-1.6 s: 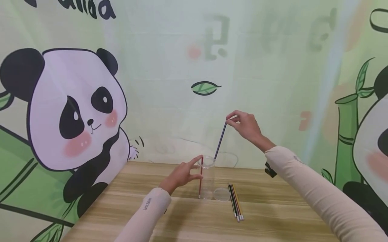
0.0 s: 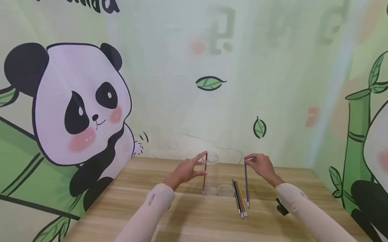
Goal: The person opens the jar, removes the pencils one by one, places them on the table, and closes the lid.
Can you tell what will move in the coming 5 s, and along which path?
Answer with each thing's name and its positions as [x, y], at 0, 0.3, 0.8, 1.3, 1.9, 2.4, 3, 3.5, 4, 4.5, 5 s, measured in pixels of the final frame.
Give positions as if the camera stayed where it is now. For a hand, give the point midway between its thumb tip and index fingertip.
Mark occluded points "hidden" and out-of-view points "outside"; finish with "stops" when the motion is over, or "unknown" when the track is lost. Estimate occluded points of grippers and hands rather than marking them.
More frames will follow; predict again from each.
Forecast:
blue pencil: [247, 184] [246, 187] [246, 193] [244, 196] stops
right hand: [239, 157] [238, 161] [237, 167] [233, 172] [233, 174] [233, 174] [234, 174] [234, 167] [230, 159] [227, 153] [220, 149]

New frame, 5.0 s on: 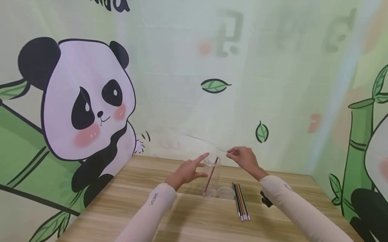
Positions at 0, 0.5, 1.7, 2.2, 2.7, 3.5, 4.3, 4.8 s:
red pencil: [211, 175] [211, 175] [211, 175] [209, 176] [207, 176] [207, 176] [210, 166] [214, 162]
right hand: [223, 151] [217, 151] [212, 152] [212, 154] [209, 154] [207, 155] [210, 145] [212, 139]

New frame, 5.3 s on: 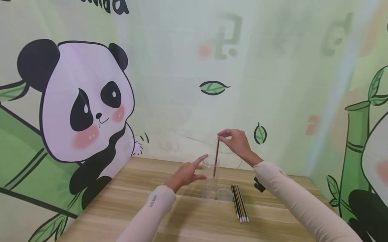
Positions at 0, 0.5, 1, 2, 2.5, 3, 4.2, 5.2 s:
red pencil: [216, 158] [219, 153] [221, 147] [230, 143] [242, 154] [249, 170] [247, 196] [244, 204]
right hand: [214, 135] [217, 131] [221, 126] [231, 121] [238, 131] [243, 145] [241, 169] [234, 180]

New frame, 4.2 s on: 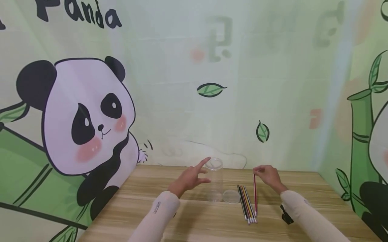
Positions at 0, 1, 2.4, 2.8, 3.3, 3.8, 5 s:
red pencil: [255, 194] [252, 203] stops
clear plastic jar lid: [231, 196] [231, 196] [231, 196] [231, 196] [231, 196] [231, 187] [224, 158]
right hand: [247, 168] [241, 179] [241, 181] [231, 180] [225, 190] [225, 182] [216, 155]

